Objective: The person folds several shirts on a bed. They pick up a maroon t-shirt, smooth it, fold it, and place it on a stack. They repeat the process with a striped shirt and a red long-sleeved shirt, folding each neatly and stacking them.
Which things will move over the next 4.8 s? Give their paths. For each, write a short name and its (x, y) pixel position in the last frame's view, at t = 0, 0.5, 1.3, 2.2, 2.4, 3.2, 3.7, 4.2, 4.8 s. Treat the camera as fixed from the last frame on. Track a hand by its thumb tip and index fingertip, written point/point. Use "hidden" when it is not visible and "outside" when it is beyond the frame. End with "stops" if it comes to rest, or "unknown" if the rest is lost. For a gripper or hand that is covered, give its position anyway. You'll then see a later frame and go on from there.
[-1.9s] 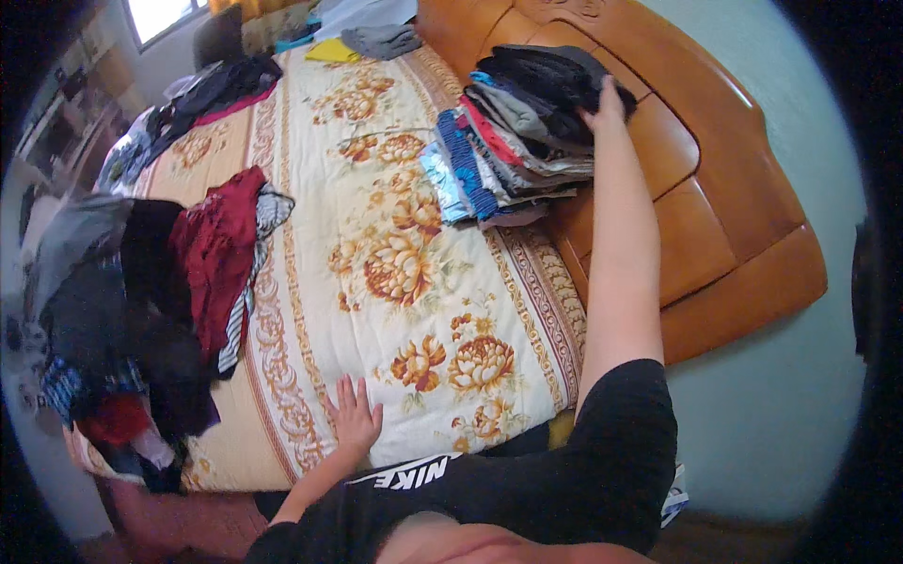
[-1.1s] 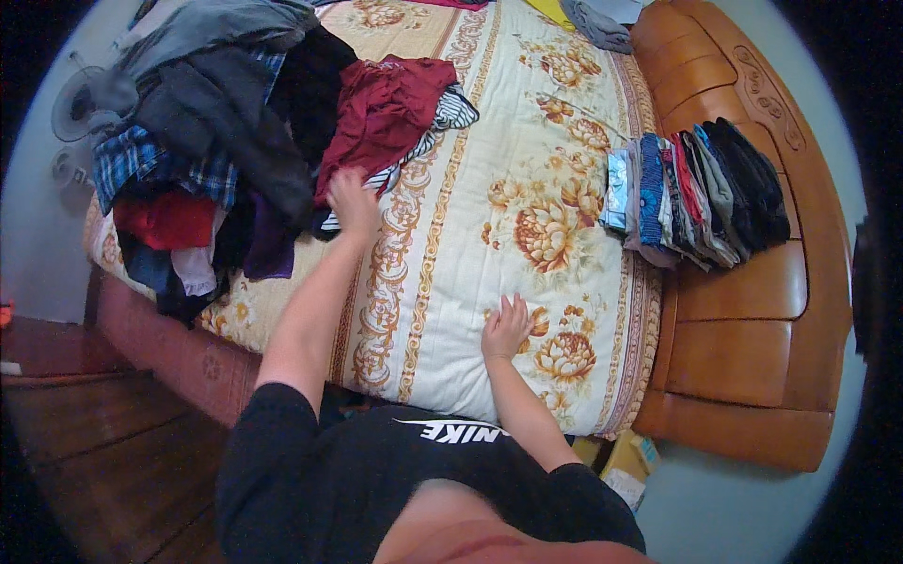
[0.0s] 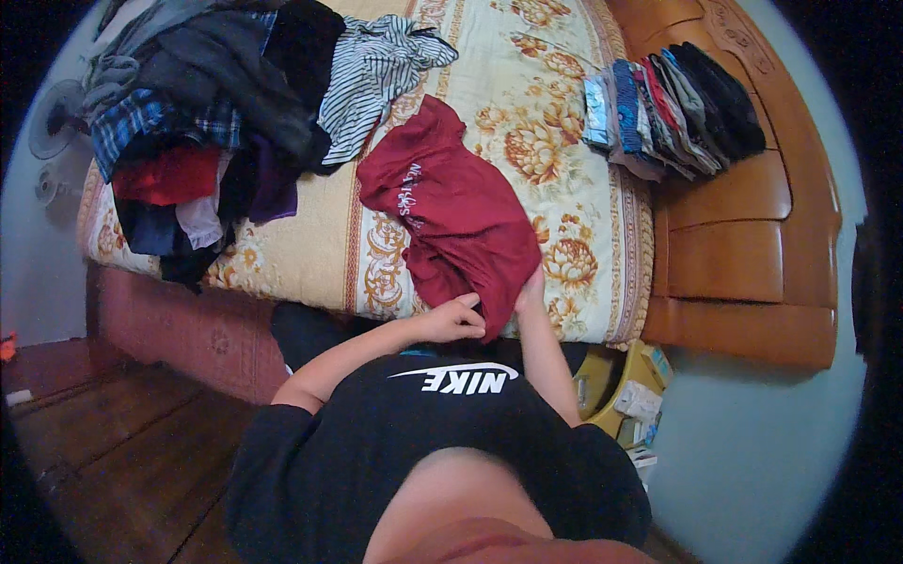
maroon t-shirt: (454, 211) (499, 229) (542, 261) (524, 277) (513, 285) (499, 273) (465, 253) (480, 213) (461, 270)
left hand: (480, 337)/(474, 336) (395, 179)/(383, 175) (459, 269)/(464, 249) (460, 299)/(458, 286) (463, 298)/(462, 293) (418, 256)/(419, 259) (338, 200)/(336, 205) (305, 140)/(313, 138) (345, 215)/(340, 216)
right hand: (533, 244)/(506, 232) (622, 243)/(617, 235) (493, 249)/(483, 250) (518, 284)/(508, 276) (517, 285)/(510, 274) (540, 288)/(547, 278) (546, 279)/(555, 279) (656, 216)/(666, 185) (587, 271)/(595, 272)

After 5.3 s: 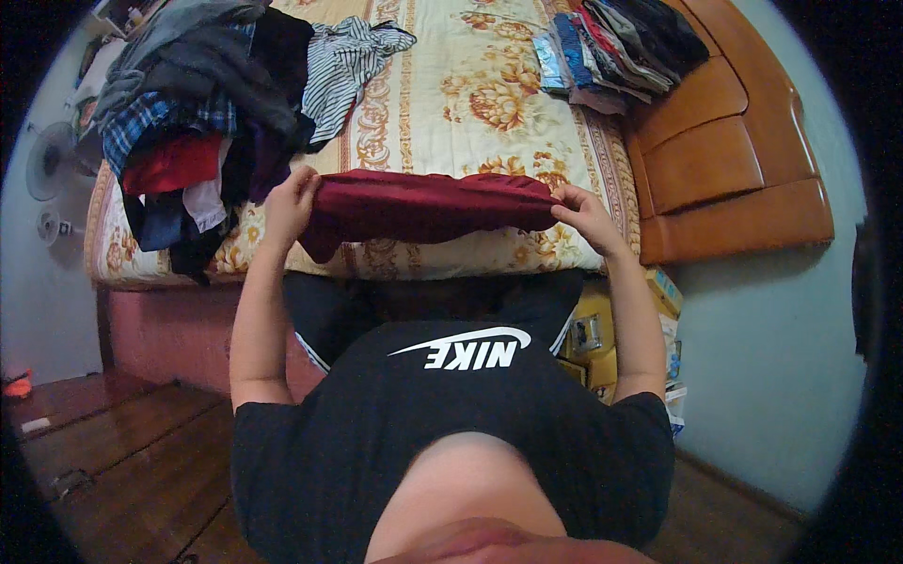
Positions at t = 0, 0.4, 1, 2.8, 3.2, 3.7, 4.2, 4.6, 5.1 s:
maroon t-shirt: (430, 206) (439, 210) (460, 184) (442, 155) (435, 162) (434, 165) (424, 161) (415, 146) (426, 141)
left hand: (317, 178)/(312, 179) (286, 203)/(286, 204) (346, 137)/(342, 142) (352, 242)/(350, 230) (331, 212)/(313, 207) (334, 197)/(331, 196) (335, 189)/(323, 177) (344, 205)/(330, 171) (368, 213)/(376, 188)
right hand: (551, 208)/(555, 209) (572, 197)/(579, 195) (581, 132)/(586, 130) (512, 260)/(509, 246) (484, 270)/(479, 263) (452, 263)/(451, 255) (407, 244)/(410, 239) (317, 162)/(336, 159) (418, 173)/(422, 155)

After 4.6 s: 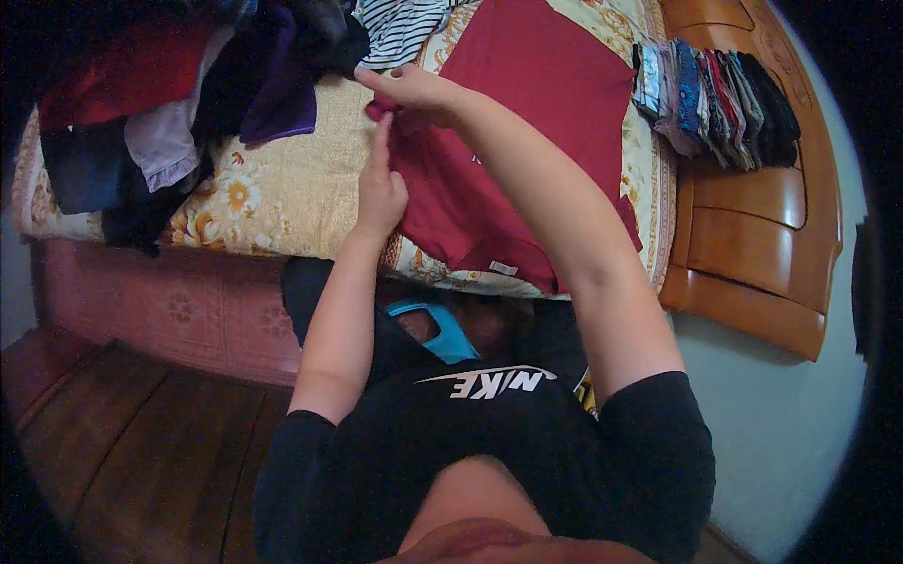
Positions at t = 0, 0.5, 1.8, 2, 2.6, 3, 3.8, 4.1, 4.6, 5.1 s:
maroon t-shirt: (522, 127) (531, 123) (514, 138) (548, 152) (555, 157) (556, 146) (555, 163) (546, 154) (548, 154) (538, 167)
left hand: (392, 174)/(385, 120) (428, 196)/(454, 166) (538, 278)/(564, 252) (538, 295)/(565, 272) (602, 206)/(595, 184) (601, 200)/(594, 192) (586, 212)/(588, 170) (574, 216)/(579, 178) (545, 235)/(564, 213) (361, 210)/(405, 184)
right hand: (362, 97)/(382, 97) (492, 151)/(503, 129) (632, 239)/(630, 233) (636, 234)/(639, 225) (581, 264)/(594, 259) (582, 265)/(586, 267) (608, 229)/(619, 228) (598, 190)/(605, 182) (580, 245)/(590, 223) (588, 271)/(586, 248)

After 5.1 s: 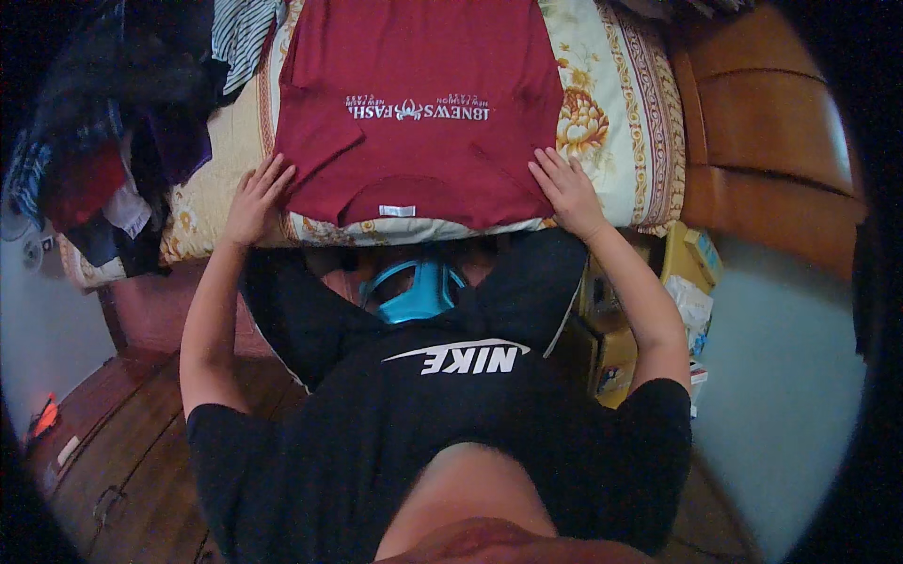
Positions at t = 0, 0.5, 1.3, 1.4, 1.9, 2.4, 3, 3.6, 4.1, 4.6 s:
maroon t-shirt: (418, 92) (413, 82) (412, 74) (419, 70) (416, 67) (418, 87) (423, 108) stops
left hand: (270, 199)/(292, 165) (277, 193)/(301, 171) (281, 119)/(300, 107) (291, 98)/(306, 88) (289, 75)/(282, 84) (296, 161)/(293, 160) (302, 37)/(287, 32) (289, 17)/(285, 15) (286, 22)/(283, 17) (284, 29)/(283, 19)
right hand: (551, 191)/(533, 163) (554, 195)/(532, 174) (553, 113)/(540, 110) (550, 95)/(538, 97) (550, 99)/(569, 106) (561, 152)/(566, 154) (540, 27)/(551, 10) outside (540, 2)/(550, 2) outside

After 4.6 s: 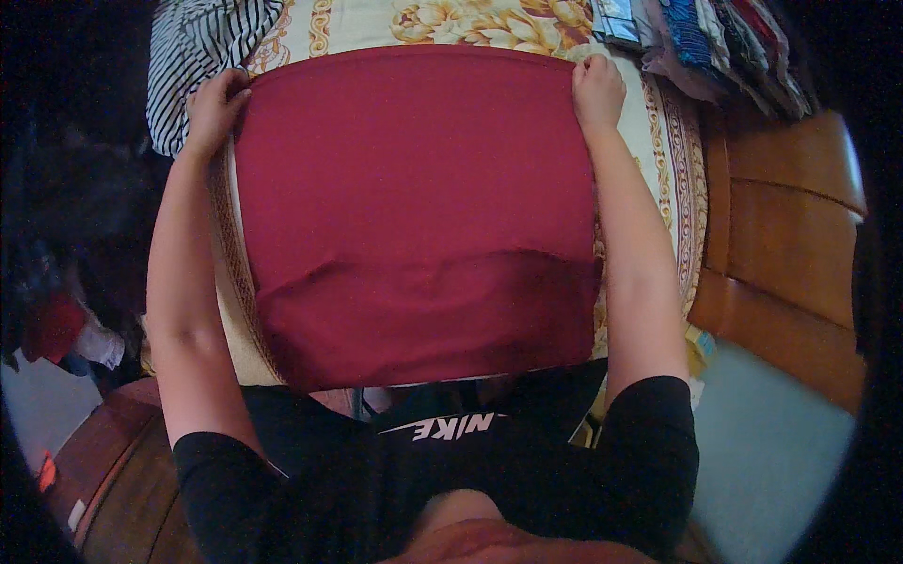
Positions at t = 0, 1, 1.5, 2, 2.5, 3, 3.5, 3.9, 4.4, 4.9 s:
maroon t-shirt: (418, 211) (413, 241) (419, 235) (416, 308) (407, 191) (404, 190) (403, 266) (402, 299) stops
left hand: (245, 94)/(244, 80) (285, 339)/(264, 322) (293, 350)/(304, 322) (265, 410)/(281, 385) (228, 159)/(239, 153) (256, 208)/(249, 212) (254, 304)/(257, 295) (324, 295)/(300, 268) (313, 275)/(277, 242) (280, 308)/(238, 297)
right hand: (582, 62)/(593, 64) (570, 274)/(596, 254) (577, 326)/(567, 300) (581, 372)/(573, 357) (578, 132)/(567, 136) (568, 179)/(580, 182) (565, 273)/(565, 270) (480, 266)/(501, 232) (502, 258)/(533, 218) (455, 327)/(475, 290)

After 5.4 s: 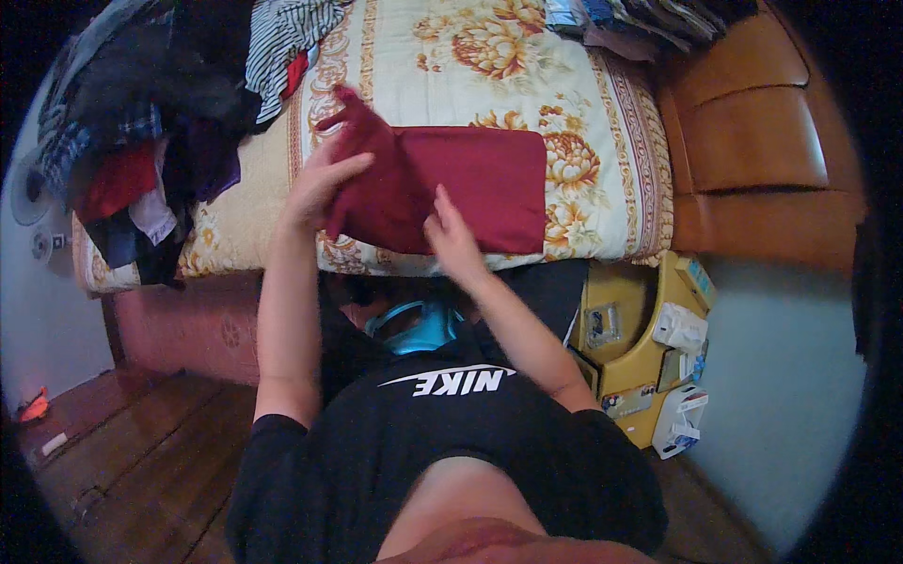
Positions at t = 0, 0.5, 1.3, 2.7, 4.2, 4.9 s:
maroon t-shirt: (437, 183) (466, 183) (478, 184) (492, 98) (472, 161) (466, 162)
left hand: (372, 158)/(374, 130) (523, 221)/(517, 174) (461, 234)/(463, 201) (397, 111)/(402, 101) (454, 183)/(442, 146) (393, 186)/(397, 184)
right hand: (426, 218)/(440, 185) (517, 157)/(512, 143) (497, 193)/(509, 159) (573, 143)/(571, 123) (495, 180)/(516, 151) (509, 168)/(518, 163)

